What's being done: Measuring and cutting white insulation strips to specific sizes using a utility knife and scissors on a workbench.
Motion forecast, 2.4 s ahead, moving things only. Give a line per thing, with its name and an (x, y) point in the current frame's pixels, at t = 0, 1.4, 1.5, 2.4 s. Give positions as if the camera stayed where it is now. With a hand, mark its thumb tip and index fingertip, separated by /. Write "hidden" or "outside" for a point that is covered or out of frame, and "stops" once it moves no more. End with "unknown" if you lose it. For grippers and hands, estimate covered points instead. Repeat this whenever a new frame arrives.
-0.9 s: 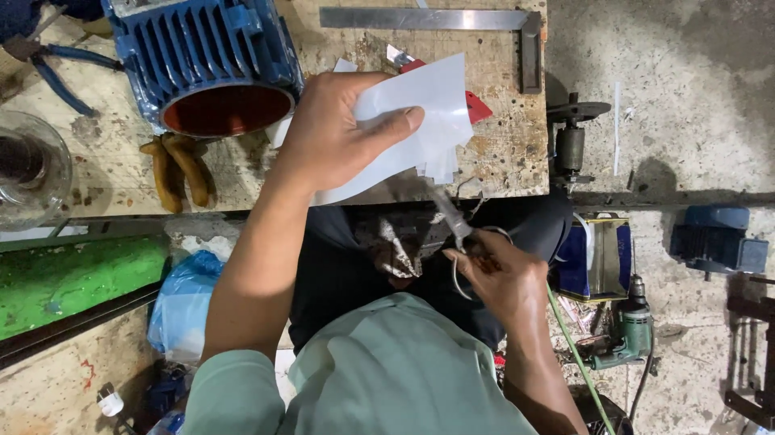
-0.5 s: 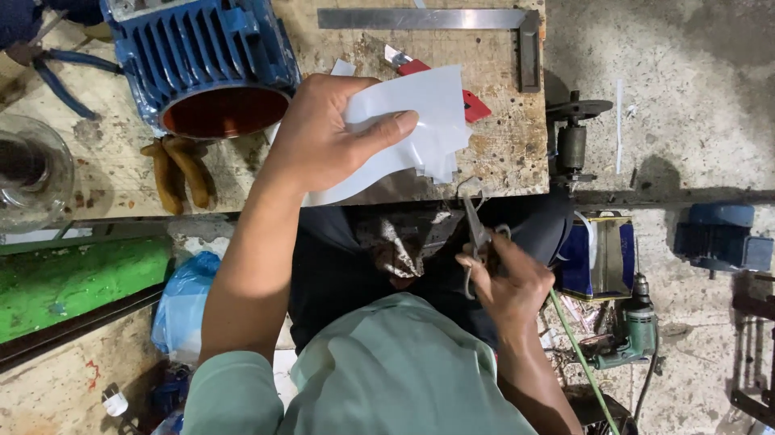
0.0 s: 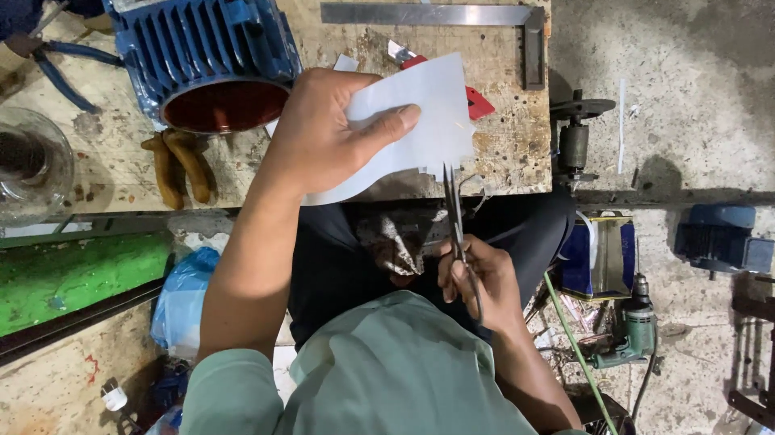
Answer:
white insulation sheet: (406, 124) (405, 144) (407, 150) (409, 177)
left hand: (416, 113)/(381, 141) (423, 133)/(395, 154) (427, 142)/(407, 156) (427, 165)/(419, 168)

